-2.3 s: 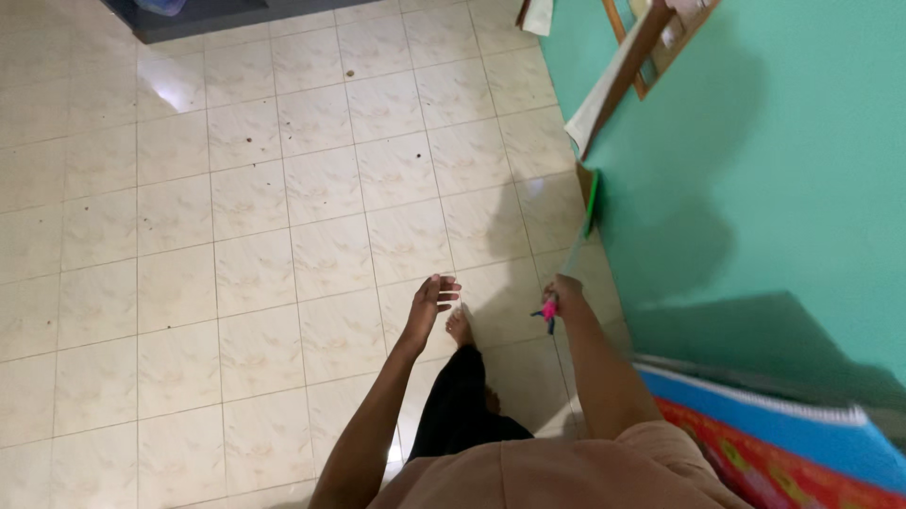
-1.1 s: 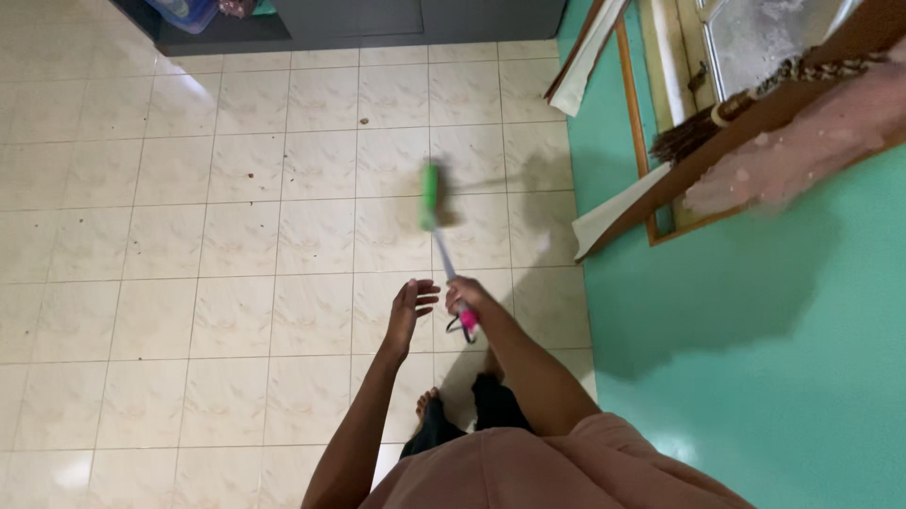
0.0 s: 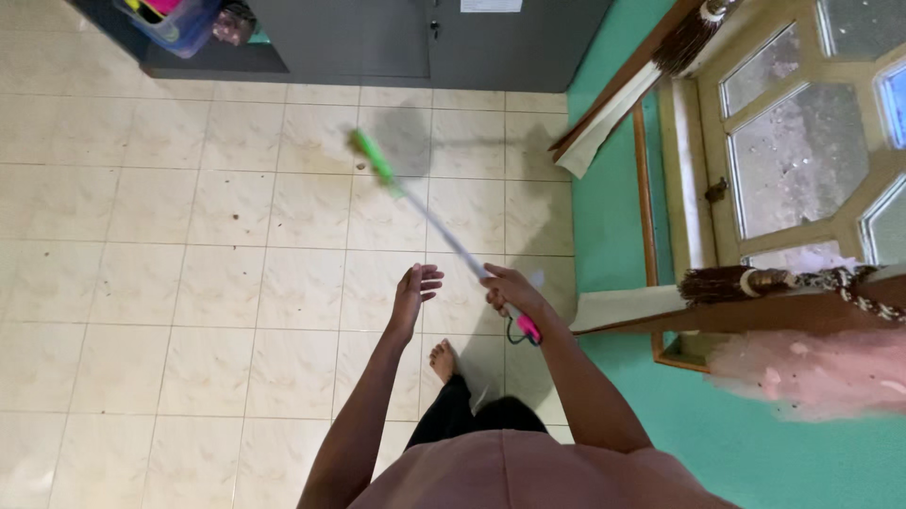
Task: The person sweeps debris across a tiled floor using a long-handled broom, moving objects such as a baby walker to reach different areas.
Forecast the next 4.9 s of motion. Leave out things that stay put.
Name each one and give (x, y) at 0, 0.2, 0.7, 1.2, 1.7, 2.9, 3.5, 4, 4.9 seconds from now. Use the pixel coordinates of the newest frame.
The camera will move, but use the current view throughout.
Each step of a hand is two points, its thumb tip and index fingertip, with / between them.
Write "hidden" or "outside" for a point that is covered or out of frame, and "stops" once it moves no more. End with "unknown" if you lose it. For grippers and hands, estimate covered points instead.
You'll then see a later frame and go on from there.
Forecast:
long-handled broom with green head and pink tip: (436, 226) (527, 199) (468, 158) (560, 105) (441, 72) (365, 71) (304, 104) (374, 37) (315, 35)
left hand: (416, 266)/(436, 270) (425, 237)/(444, 244) (443, 186)/(460, 196) (470, 133)/(485, 146) (430, 127)/(447, 135) (353, 114)/(373, 120) (303, 142)/(321, 142) (337, 70)/(349, 73) (346, 84)/(354, 83)
right hand: (487, 279)/(485, 268) (516, 253)/(518, 248) (497, 196)/(498, 196) (543, 135)/(545, 136) (485, 115)/(484, 117) (406, 104)/(412, 107) (334, 119)/(343, 116) (380, 83)/(383, 76) (375, 84)/(375, 76)

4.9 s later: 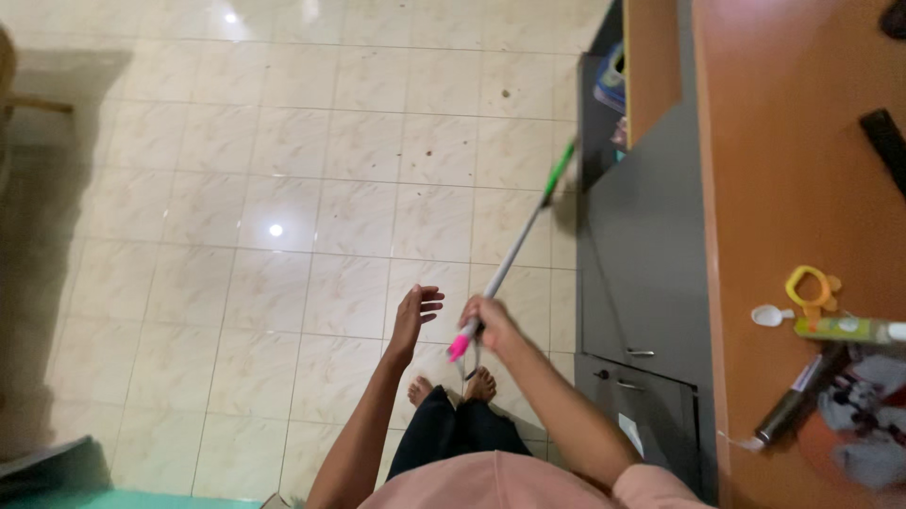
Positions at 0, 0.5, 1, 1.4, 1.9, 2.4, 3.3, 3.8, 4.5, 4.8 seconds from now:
long-handled broom with green head and pink tip: (520, 242) (455, 210) (340, 326) (418, 231) (381, 198) (334, 212) (242, 182) (315, 37) (153, 44) outside
left hand: (416, 287)/(437, 291) (351, 320)/(377, 318) (323, 328)/(349, 322) (329, 295)/(354, 285) (327, 267)/(352, 255) (298, 246)/(315, 241) (228, 194)/(254, 191) (217, 86)/(246, 90) (141, 36)/(163, 41) (111, 11)/(134, 19)
right hand: (469, 307)/(474, 308) (451, 242)/(457, 246) (398, 333)/(396, 335) (457, 234)/(457, 238) (436, 229)/(439, 232) (376, 209)/(383, 215) (278, 180)/(281, 184) (335, 64)/(338, 60) (198, 56)/(197, 61) (241, 0)/(244, 0)

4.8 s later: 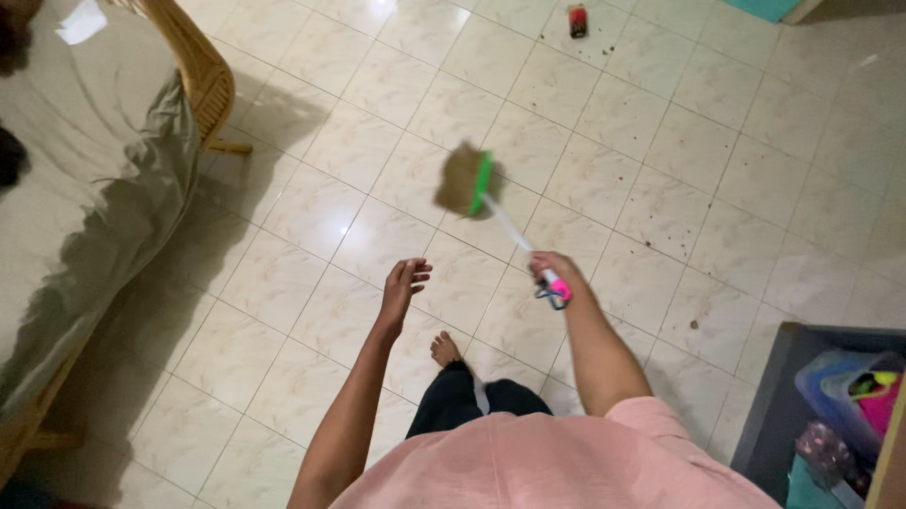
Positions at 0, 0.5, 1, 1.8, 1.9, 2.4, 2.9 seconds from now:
long-handled broom with green head and pink tip: (507, 226) (508, 171) (496, 125) outside outside (569, 1) outside
small red and black box: (578, 21) (578, 21) (578, 21) (578, 21) (578, 21) outside outside
left hand: (411, 261)/(424, 262) (419, 206)/(433, 210) (429, 126)/(441, 134) (454, 4)/(459, 11) outside outside outside
right hand: (524, 248)/(530, 254) (511, 225)/(512, 224) (515, 144)/(513, 149) (484, 38)/(480, 40) (455, 25)/(456, 32) (548, 33)/(546, 31) outside

